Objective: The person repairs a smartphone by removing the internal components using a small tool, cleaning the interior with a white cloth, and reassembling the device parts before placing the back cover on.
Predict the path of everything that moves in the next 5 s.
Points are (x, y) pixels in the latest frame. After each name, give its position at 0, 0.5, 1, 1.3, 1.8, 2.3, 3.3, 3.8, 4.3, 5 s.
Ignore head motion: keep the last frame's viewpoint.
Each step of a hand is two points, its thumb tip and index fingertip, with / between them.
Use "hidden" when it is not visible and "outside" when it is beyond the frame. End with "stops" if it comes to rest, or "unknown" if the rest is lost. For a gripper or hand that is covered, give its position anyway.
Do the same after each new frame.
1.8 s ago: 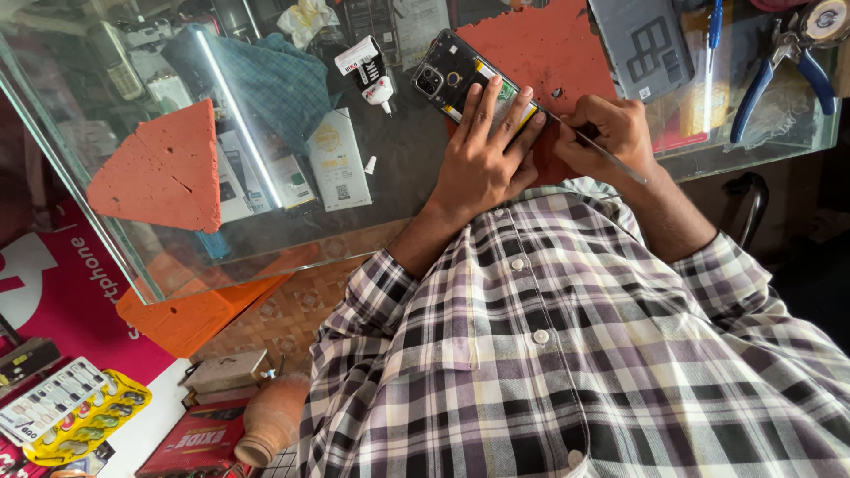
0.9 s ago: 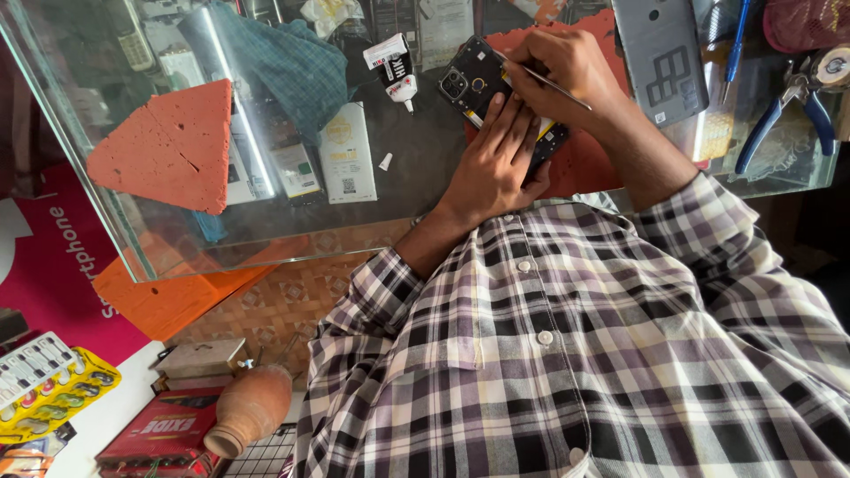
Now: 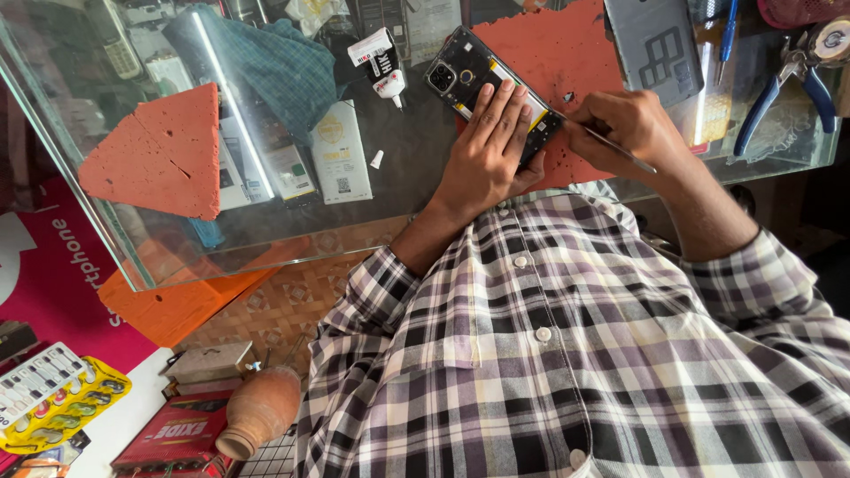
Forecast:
black smartphone without back cover: (493, 93) (488, 89) (486, 87) (487, 88) (493, 89) (502, 92) (505, 87) (503, 84) stops
metal tweezers: (604, 142) (599, 152) (583, 133) (592, 127) (600, 129) (595, 115) (544, 46) (616, 115) (634, 143) (606, 126)
left hand: (542, 150)/(524, 109) (540, 149)/(541, 113) (541, 149)/(539, 114) (540, 150)/(540, 114) (544, 148)/(542, 114) (548, 148)/(543, 116) (559, 147)/(550, 111) (558, 143)/(552, 107) (559, 147)/(570, 113) (557, 146)/(560, 119)
right hand: (568, 129)/(579, 126) (566, 131)/(575, 131) (551, 113)/(564, 114) (553, 113)/(565, 111) (556, 108)/(567, 107) (551, 99)/(564, 97) (504, 39)/(516, 30) (571, 103)/(587, 101) (594, 126)/(609, 127) (572, 108)/(583, 105)

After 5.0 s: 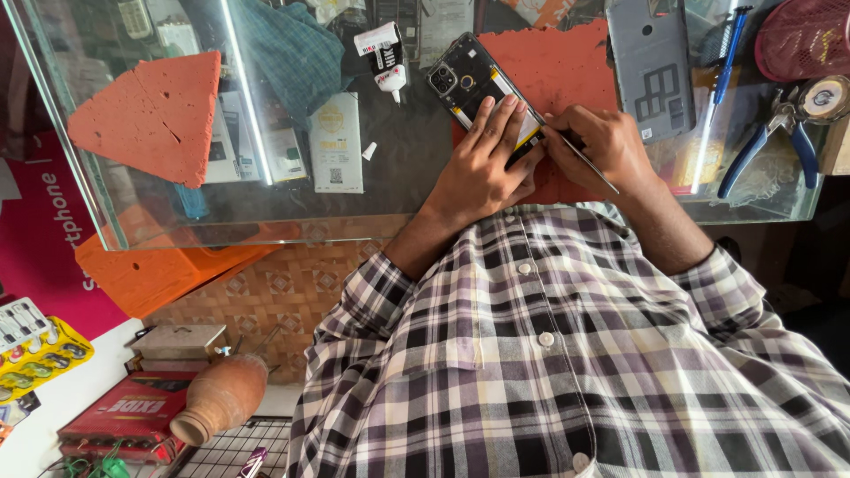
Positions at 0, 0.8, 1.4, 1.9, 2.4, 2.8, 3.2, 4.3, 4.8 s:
metal tweezers: (579, 155) (591, 149) (600, 154) (592, 156) (602, 158) (599, 162) (591, 153) (526, 65) (605, 155)
right hand: (549, 135)/(560, 133) (552, 129)/(566, 129) (555, 132)/(570, 134) (551, 129)/(566, 132) (556, 133)/(570, 131) (556, 135)/(570, 136) (551, 127)/(566, 129) (489, 49)/(512, 53) (559, 137)/(575, 139)

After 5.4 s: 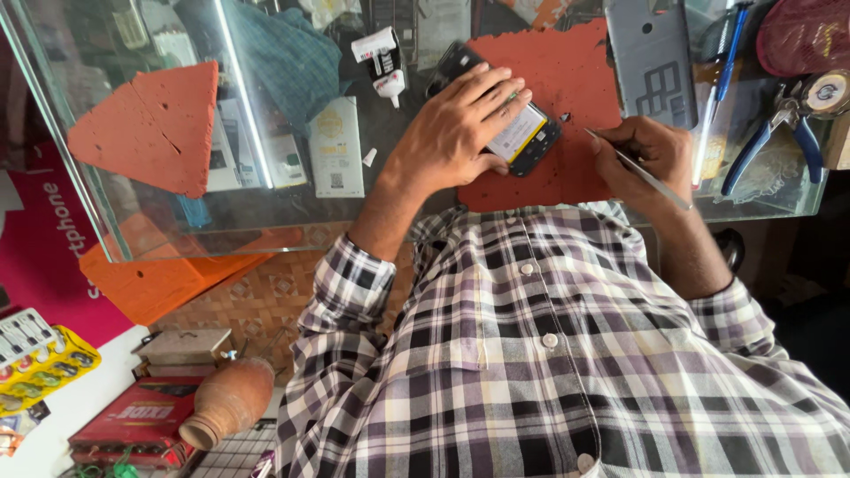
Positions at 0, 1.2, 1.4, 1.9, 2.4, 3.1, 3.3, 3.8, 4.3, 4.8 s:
black smartphone without back cover: (494, 109) (500, 118) (500, 117) (505, 118) (503, 119) (512, 120) stops
metal tweezers: (637, 169) (640, 166) (641, 165) (625, 170) (623, 152) (605, 160) (602, 149) (602, 150) (641, 131) (633, 138)
left hand: (508, 169)/(531, 93) (577, 94)/(553, 94) (578, 90)/(552, 93) (568, 92)/(531, 73) (540, 194)/(565, 100) (569, 144)/(571, 55) (566, 146)/(570, 59) (567, 146)/(568, 69) (563, 86)/(565, 71) (566, 64)/(559, 73)
right hand: (601, 139)/(608, 140) (608, 131)/(613, 136) (607, 131)/(613, 135) (596, 133)/(602, 130) (594, 116)/(597, 114) (580, 121)/(590, 120) (578, 115)/(589, 113) (577, 112)/(591, 112) (611, 87)/(612, 98) (604, 93)/(607, 101)

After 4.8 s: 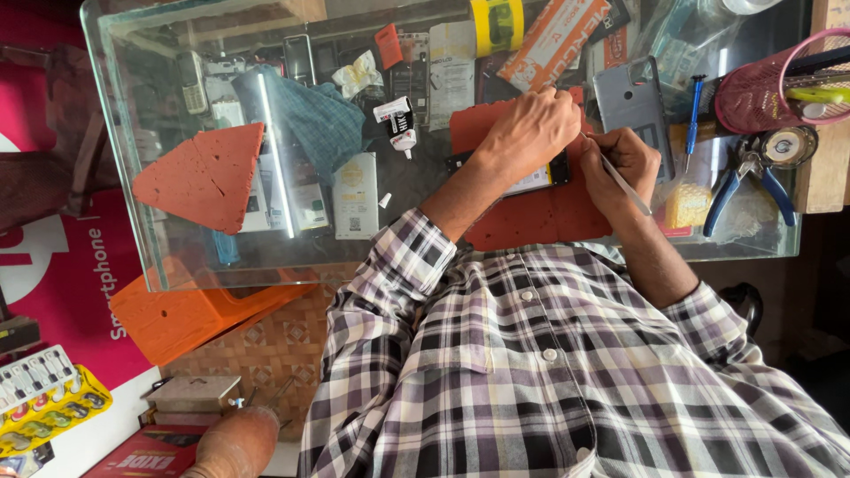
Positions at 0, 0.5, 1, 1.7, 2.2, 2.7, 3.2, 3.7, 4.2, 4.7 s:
metal tweezers: (618, 177) (614, 171) (617, 172) (585, 175) (579, 179) (590, 214) (586, 191) (577, 184) (575, 171) (601, 186)
left hand: (556, 114)/(550, 121) (549, 114)/(545, 111) (548, 118)/(543, 114) (551, 186)/(555, 141) (552, 182)/(555, 143) (556, 181)/(553, 141) (554, 165)/(546, 120) (553, 164)/(545, 121) (549, 165)/(547, 119) (548, 127)/(508, 87)
right hand: (589, 138)/(593, 145) (589, 137)/(595, 144) (589, 139)/(594, 146) (569, 154)/(578, 153) (568, 158)/(578, 157) (575, 189)/(586, 191) (572, 168)/(583, 171) (566, 161)/(579, 165) (565, 151)/(573, 150) (578, 162)/(586, 169)

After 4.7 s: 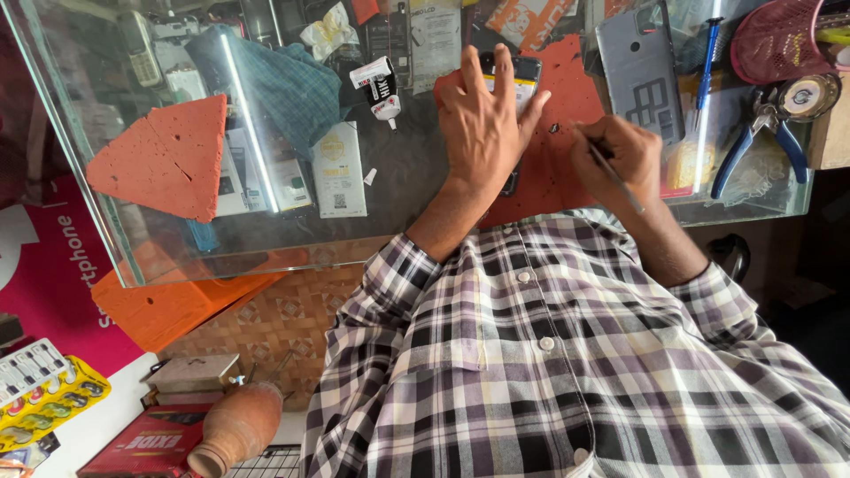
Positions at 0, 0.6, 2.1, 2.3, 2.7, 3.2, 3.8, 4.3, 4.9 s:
black smartphone without back cover: (501, 123) (506, 122) (525, 140) (523, 136) (522, 119) (516, 110) stops
metal tweezers: (610, 170) (567, 192) hidden (693, 82) stops
black and white glue tube: (377, 89) (377, 89) (377, 89) (377, 89) (377, 89) (380, 89) (521, 144) (509, 169) (509, 155)
left hand: (543, 94)/(497, 50) (538, 77)/(538, 53) (547, 195)/(495, 104) (522, 184)/(500, 117) (509, 158)/(496, 102) (415, 109)/(371, 89) (508, 180)/(485, 127) (504, 142)/(508, 137) (510, 134)/(510, 124)
right hand: (576, 131)/(584, 139) (538, 159)/(546, 158) (628, 98)/(622, 85) (582, 121)/(572, 97) (646, 104)/(648, 101) (608, 105)/(616, 86) (529, 128)/(521, 104) (530, 155)/(493, 118) (519, 147)/(520, 143)

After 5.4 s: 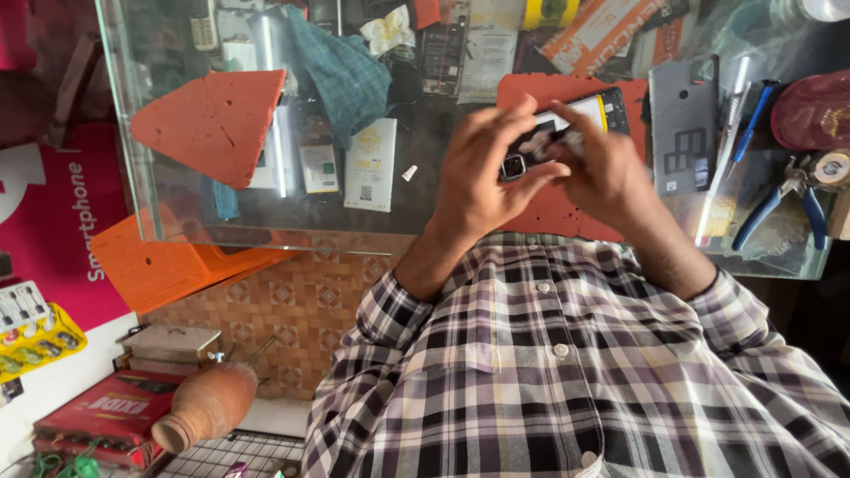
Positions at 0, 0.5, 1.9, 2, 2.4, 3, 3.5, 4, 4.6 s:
black and white glue tube: (555, 143) (525, 131) (516, 156) (517, 159) (522, 176) (546, 173) (571, 168) (599, 163) (641, 153)
left hand: (552, 168)/(524, 123) (512, 187)/(468, 115) (503, 179)/(460, 108) (501, 179)/(461, 108) (500, 176)/(463, 109) (505, 175)/(463, 109) (506, 174)/(466, 110) stops
right hand: (560, 154)/(553, 117) (528, 134)/(534, 119) (536, 160)/(523, 147) (536, 163)/(524, 152) (544, 185)/(529, 167) (560, 177)/(550, 162) (584, 172)/(579, 158) (610, 167)/(610, 155) (648, 148)/(653, 154)

